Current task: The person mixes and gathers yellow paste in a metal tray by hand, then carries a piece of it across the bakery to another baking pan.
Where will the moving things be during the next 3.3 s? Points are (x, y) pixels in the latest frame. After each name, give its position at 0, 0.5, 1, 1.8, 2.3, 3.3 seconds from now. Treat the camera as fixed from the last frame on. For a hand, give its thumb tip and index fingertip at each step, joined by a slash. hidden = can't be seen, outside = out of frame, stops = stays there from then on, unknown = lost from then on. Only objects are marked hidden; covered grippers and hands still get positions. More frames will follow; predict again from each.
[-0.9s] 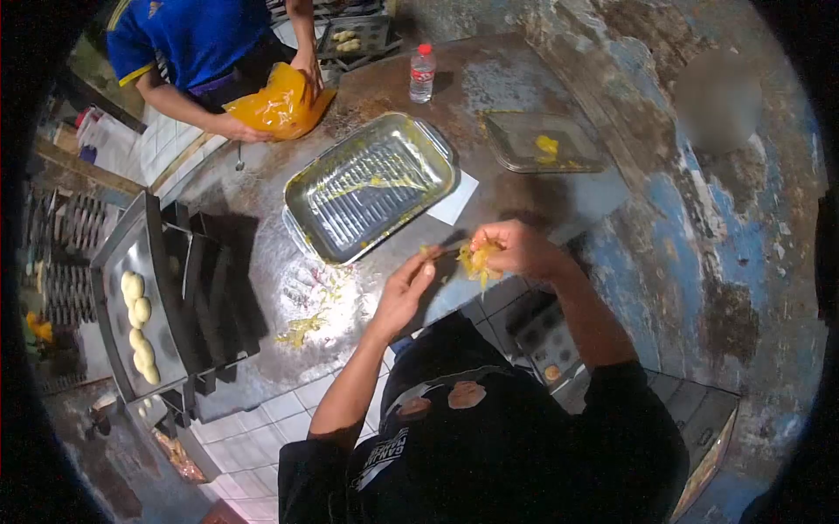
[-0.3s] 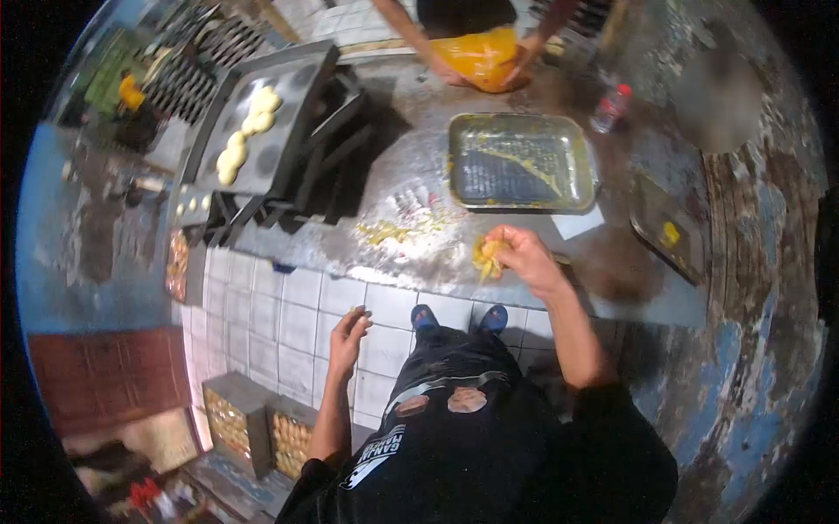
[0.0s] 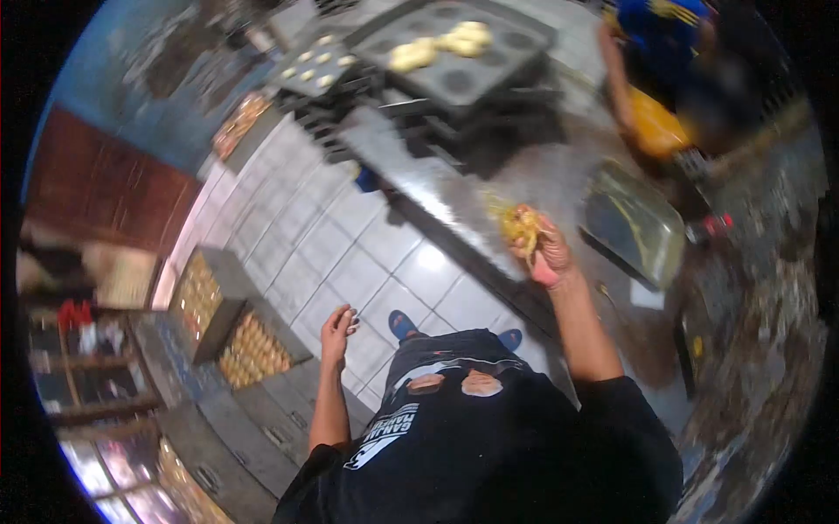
clump of yellow paste: (520, 231) (280, 196) (249, 139) (246, 39) (308, 7) outside
left hand: (349, 314)/(349, 307) (240, 289)/(242, 283) (198, 214)/(201, 216) (200, 71)/(203, 72) (246, 25)/(248, 26) outside
right hand: (534, 219)/(518, 213) (279, 188)/(280, 191) (250, 134)/(249, 136) (247, 36)/(247, 37) (311, 4)/(309, 5) outside

